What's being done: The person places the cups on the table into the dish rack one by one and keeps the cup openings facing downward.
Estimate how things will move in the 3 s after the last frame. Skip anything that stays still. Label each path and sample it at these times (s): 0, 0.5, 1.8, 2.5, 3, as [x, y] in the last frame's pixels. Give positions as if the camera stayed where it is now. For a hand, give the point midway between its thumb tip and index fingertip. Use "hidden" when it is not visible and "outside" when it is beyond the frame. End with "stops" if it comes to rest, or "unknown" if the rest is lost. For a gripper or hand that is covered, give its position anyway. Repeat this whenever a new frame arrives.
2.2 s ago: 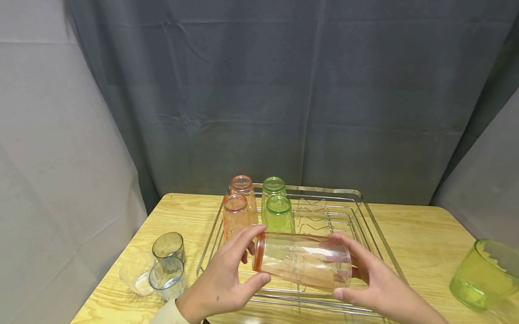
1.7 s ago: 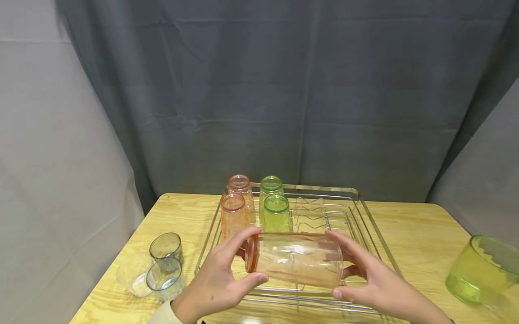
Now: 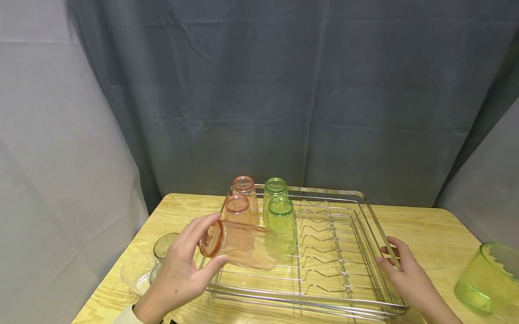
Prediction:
tall pink plastic cup: [240, 244] [237, 247] [232, 254] stops

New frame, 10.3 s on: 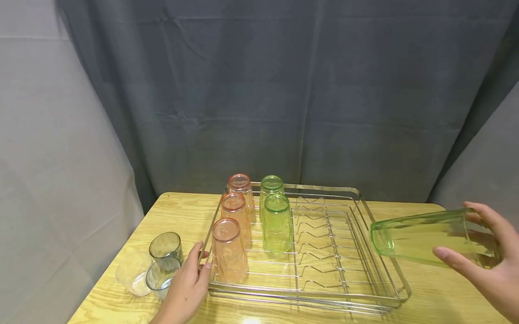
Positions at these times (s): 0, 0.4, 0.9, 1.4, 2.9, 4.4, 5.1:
tall green plastic cup: [432, 238] [410, 237] [384, 240] [354, 250] [319, 265] [284, 238] [277, 240]
left hand: [217, 247] [217, 247] [210, 241] [252, 247] [296, 263] [268, 227] [268, 228]
right hand: [451, 222] [431, 224] [404, 227] [378, 235] [347, 246] [378, 232] [380, 239]

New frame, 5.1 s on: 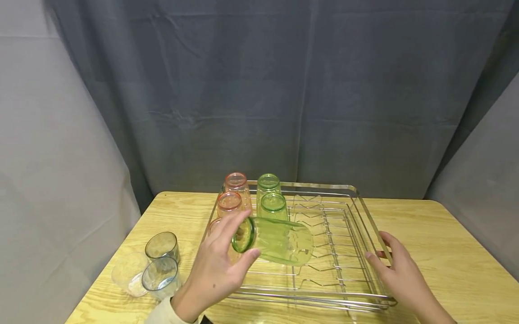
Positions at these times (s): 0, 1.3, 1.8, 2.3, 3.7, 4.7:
tall green plastic cup: [272, 239] [271, 253] [279, 256] [279, 256] [275, 253] [275, 253]
left hand: [264, 228] [279, 234] [288, 234] [287, 235] [192, 233] [189, 266]

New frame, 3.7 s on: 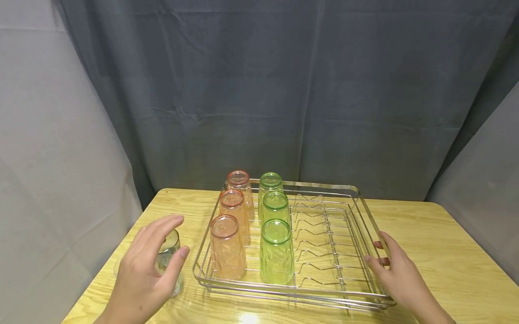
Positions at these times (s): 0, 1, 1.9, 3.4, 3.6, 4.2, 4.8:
short blue-tinted glass: [168, 277] [168, 277] [169, 278] [173, 285] [175, 287] [188, 289] [213, 294]
left hand: [196, 229] [190, 263] [188, 264] [195, 268] [196, 266] [195, 262] [217, 261]

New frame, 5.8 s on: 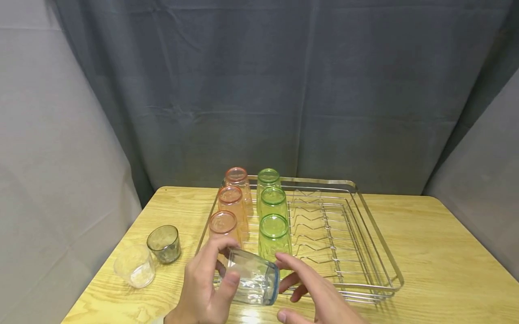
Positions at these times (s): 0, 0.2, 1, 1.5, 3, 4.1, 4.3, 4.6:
short blue-tinted glass: [252, 278] [260, 282] [286, 266] [320, 239] [341, 181] [337, 202] [337, 204] [336, 210]
left hand: [246, 252] [253, 255] [224, 231] [207, 222] [216, 232] stops
right hand: [283, 279] [279, 281] [299, 263] [334, 240] [350, 174] [345, 192] [343, 194] [342, 197]

